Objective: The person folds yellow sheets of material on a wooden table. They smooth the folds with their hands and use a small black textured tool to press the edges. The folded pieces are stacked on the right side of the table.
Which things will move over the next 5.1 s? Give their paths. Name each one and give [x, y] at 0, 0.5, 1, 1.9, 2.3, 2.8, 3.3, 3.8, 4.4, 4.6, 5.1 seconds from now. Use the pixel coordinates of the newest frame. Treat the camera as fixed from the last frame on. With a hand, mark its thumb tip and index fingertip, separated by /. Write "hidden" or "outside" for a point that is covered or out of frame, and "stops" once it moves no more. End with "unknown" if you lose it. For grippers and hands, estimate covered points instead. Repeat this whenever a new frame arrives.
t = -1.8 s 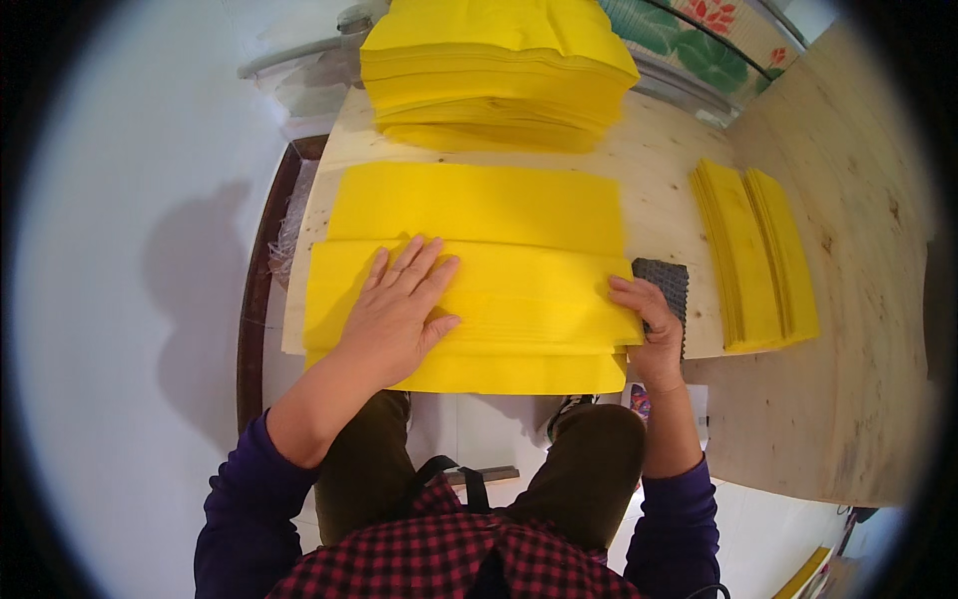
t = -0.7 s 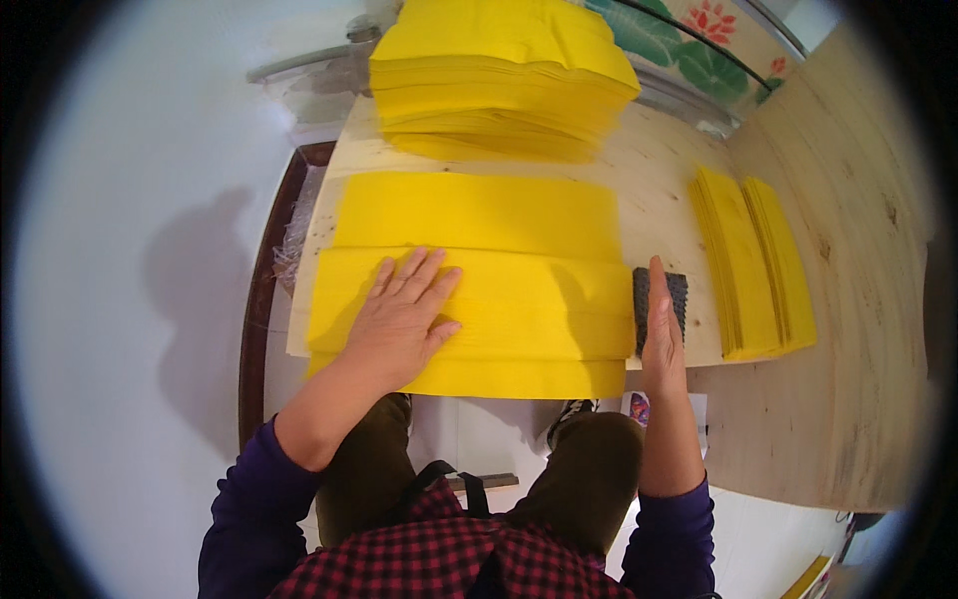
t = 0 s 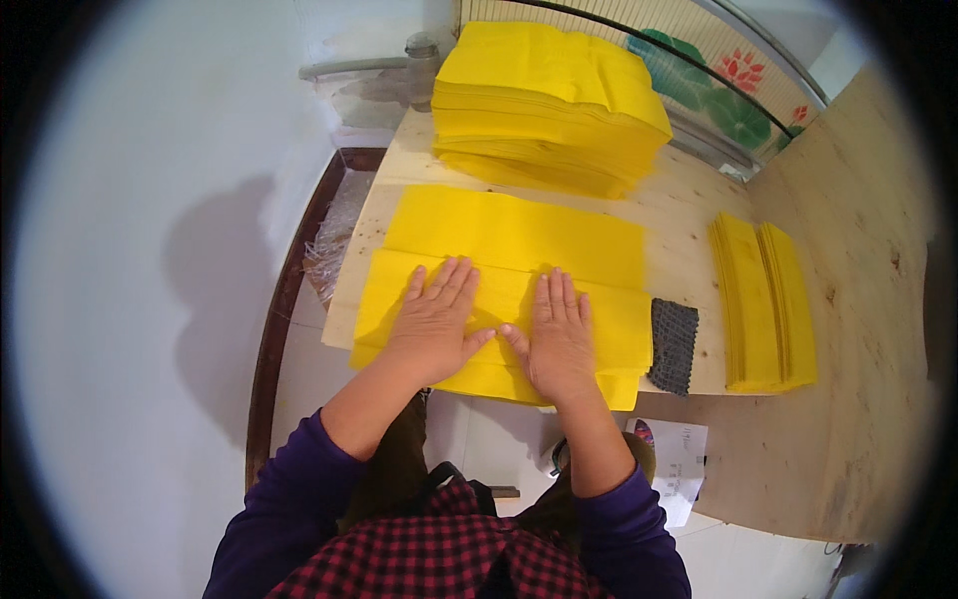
left hand: [483, 329]/[470, 271] [464, 320]/[421, 259] [435, 301]/[393, 252] [451, 276]/[433, 233] [457, 285]/[425, 238] unknown
right hand: [502, 325]/[547, 275] [571, 324]/[622, 292] [572, 312]/[628, 291] [562, 307]/[618, 285] [485, 287]/[541, 253] [554, 295]/[604, 263] [570, 292]/[624, 271] [574, 292]/[625, 270] [499, 291]/[550, 253] [510, 304]/[558, 266] [621, 296]/[642, 265]

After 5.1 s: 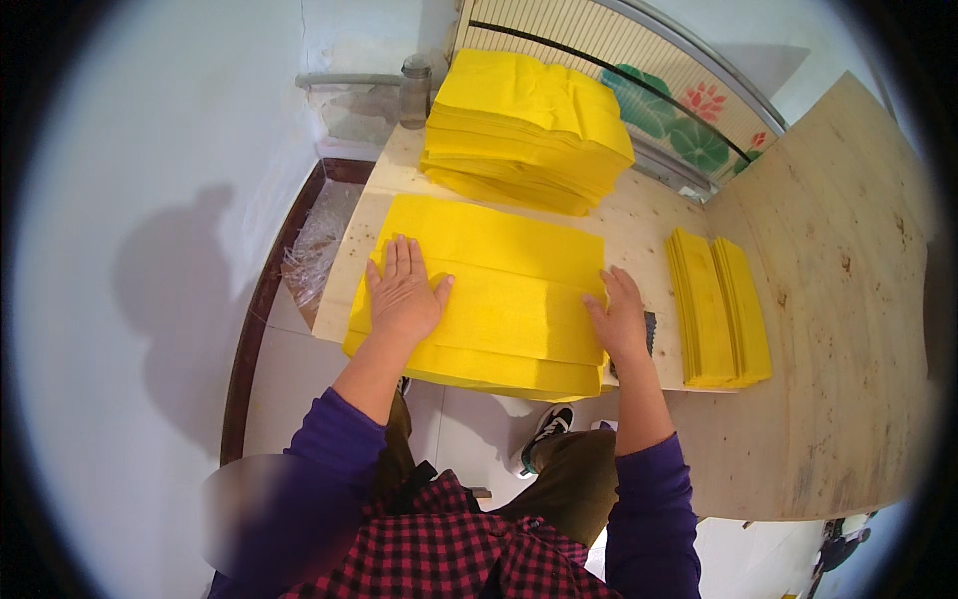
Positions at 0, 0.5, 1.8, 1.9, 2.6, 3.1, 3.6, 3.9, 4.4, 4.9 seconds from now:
folded yellow sheets: [488, 311] [486, 312] [639, 407] [674, 383] [707, 320] [706, 322] [700, 322] [702, 321] [716, 321] [696, 318]
right hand: [586, 299]/[604, 272] [570, 300]/[581, 293] [679, 481]/[680, 477] [702, 463]/[705, 456] [726, 388]/[729, 387] [719, 395]/[725, 391] [735, 398]/[745, 393] unknown

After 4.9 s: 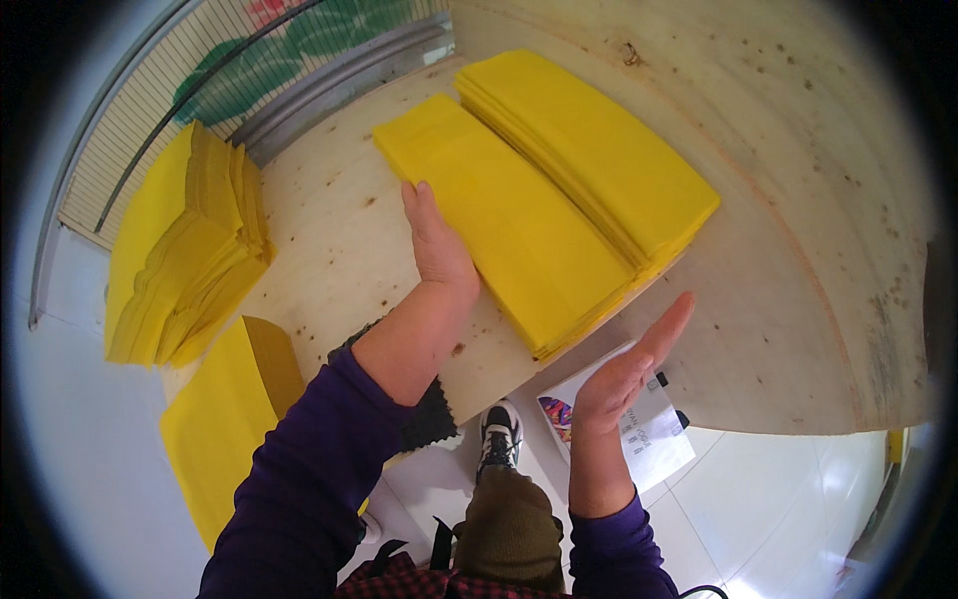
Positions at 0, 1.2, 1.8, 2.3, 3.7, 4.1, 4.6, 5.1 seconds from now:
folded yellow sheets: [506, 219] [491, 195] stops
stack of flat yellow sheets: [228, 422] [228, 422] [228, 422] [228, 422] [247, 455] stops
left hand: [419, 187]/[426, 181] [453, 209]/[434, 209] [254, 396]/[264, 329] [194, 572]/[180, 536] [198, 490]/[195, 481] [185, 468]/[181, 458] [190, 475]/[185, 461] [196, 487]/[191, 475]
right hand: [647, 361]/[688, 302] [525, 443]/[570, 361] [470, 478]/[465, 456] [435, 371]/[439, 360] [295, 435]/[292, 422] [282, 420]/[278, 405] [277, 420]/[276, 404] [282, 415]/[280, 394]

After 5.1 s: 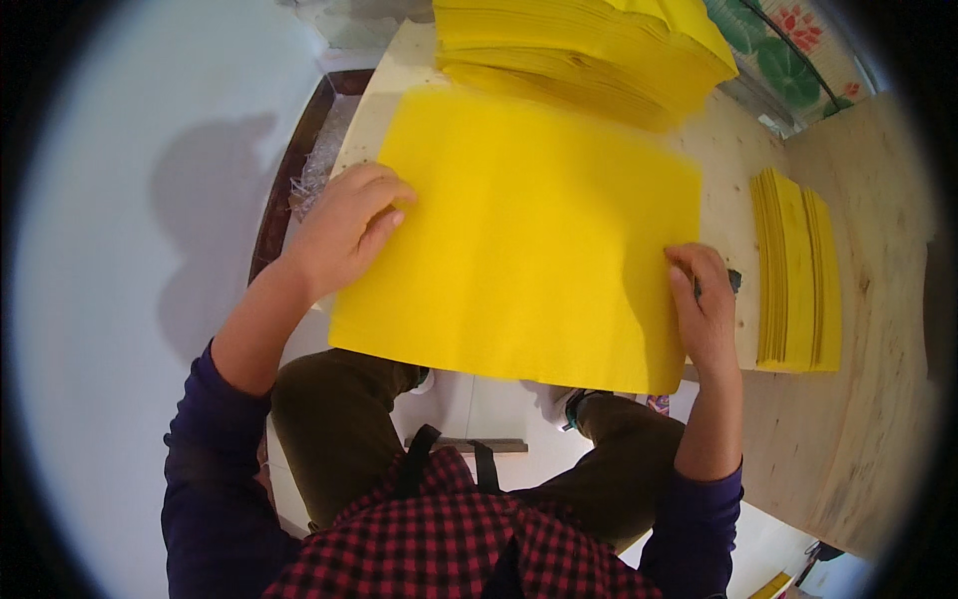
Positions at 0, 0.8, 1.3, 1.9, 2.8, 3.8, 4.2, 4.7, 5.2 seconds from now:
left hand: [390, 215]/[404, 196] [384, 212]/[396, 190] [377, 226]/[391, 209] [392, 197]/[405, 181] [385, 208]/[398, 198] [364, 265]/[374, 239] [347, 290]/[360, 265] [341, 277]/[347, 267] [339, 275]/[347, 267]
right hand: [679, 269]/[680, 250] [680, 284]/[683, 263] [681, 292]/[679, 272] [680, 255]/[678, 237] [679, 283]/[677, 264] [693, 285]/[696, 260] [694, 349]/[701, 328] [666, 353]/[678, 334] [670, 343]/[676, 334]

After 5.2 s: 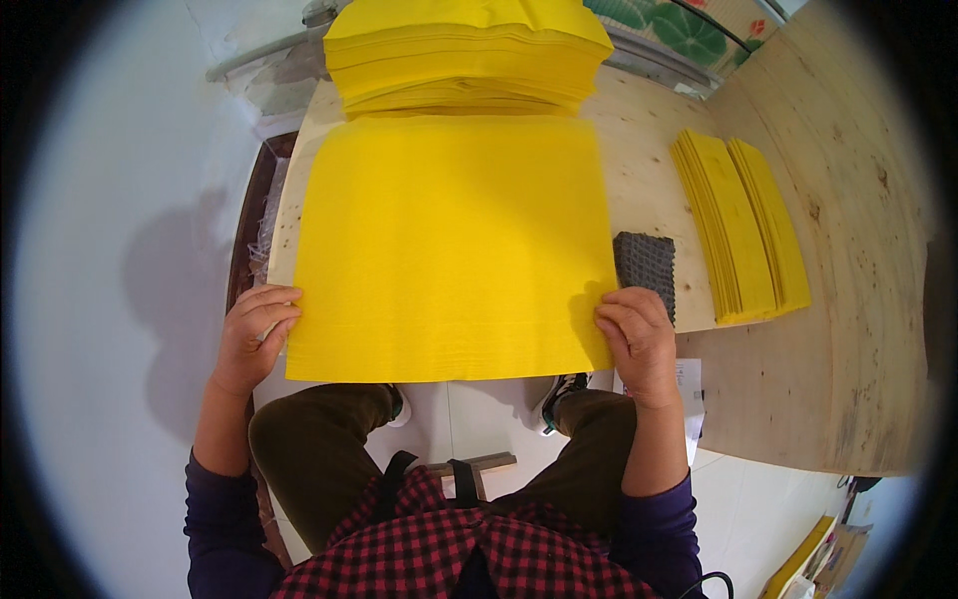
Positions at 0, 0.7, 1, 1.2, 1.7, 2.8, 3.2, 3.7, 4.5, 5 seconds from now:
left hand: [289, 320]/[294, 312] [286, 321]/[289, 314] [288, 329]/[290, 322] [290, 330]/[292, 322] [289, 332]/[292, 323] [286, 333]/[289, 325] [284, 332]/[289, 325] [287, 333]/[291, 326] stops
right hand: [604, 321]/[605, 310] [578, 331]/[580, 310] [595, 323]/[594, 303] [607, 321]/[609, 300] [618, 327]/[620, 310] [613, 318]/[617, 310] [619, 322]/[622, 315] [615, 331]/[619, 322] unknown

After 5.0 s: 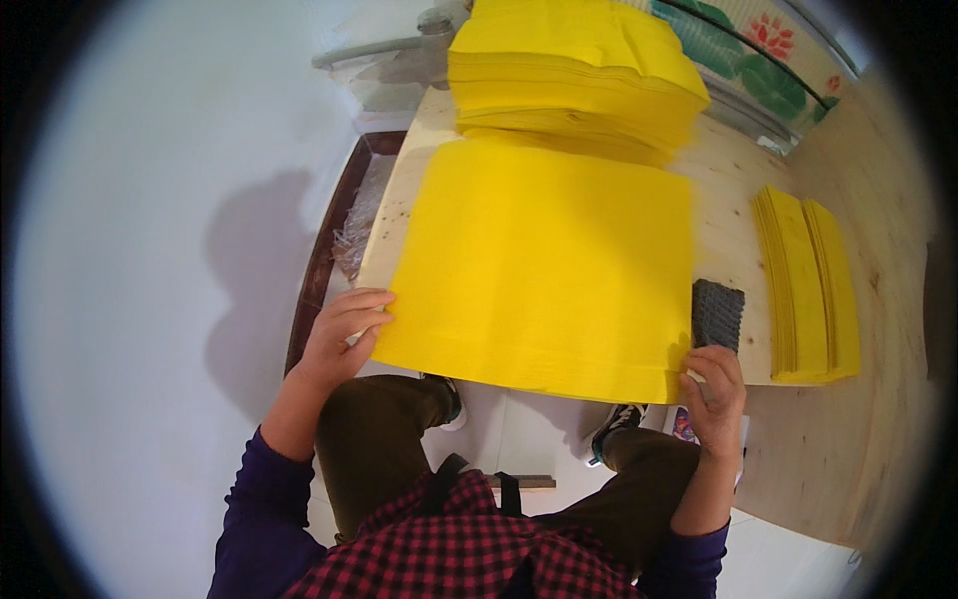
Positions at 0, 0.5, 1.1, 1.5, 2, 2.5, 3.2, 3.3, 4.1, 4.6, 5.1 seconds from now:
left hand: [375, 326]/[387, 318] [338, 285]/[365, 261] [359, 293]/[386, 266] [350, 292]/[371, 262] [350, 293]/[363, 250] [623, 339]/[650, 319] [633, 358]/[653, 329] [633, 359]/[653, 329] [638, 362]/[656, 334] [645, 368]/[661, 336] [648, 378]/[662, 336]
right hand: [686, 375]/[695, 361] [735, 322]/[706, 297] [706, 321]/[683, 293] [711, 313]/[719, 297] [682, 329]/[705, 309] [702, 339]/[700, 340] [660, 368]/[662, 343] [657, 370]/[662, 341] [652, 384]/[656, 332] [664, 372]/[666, 325] [662, 368]/[670, 321]

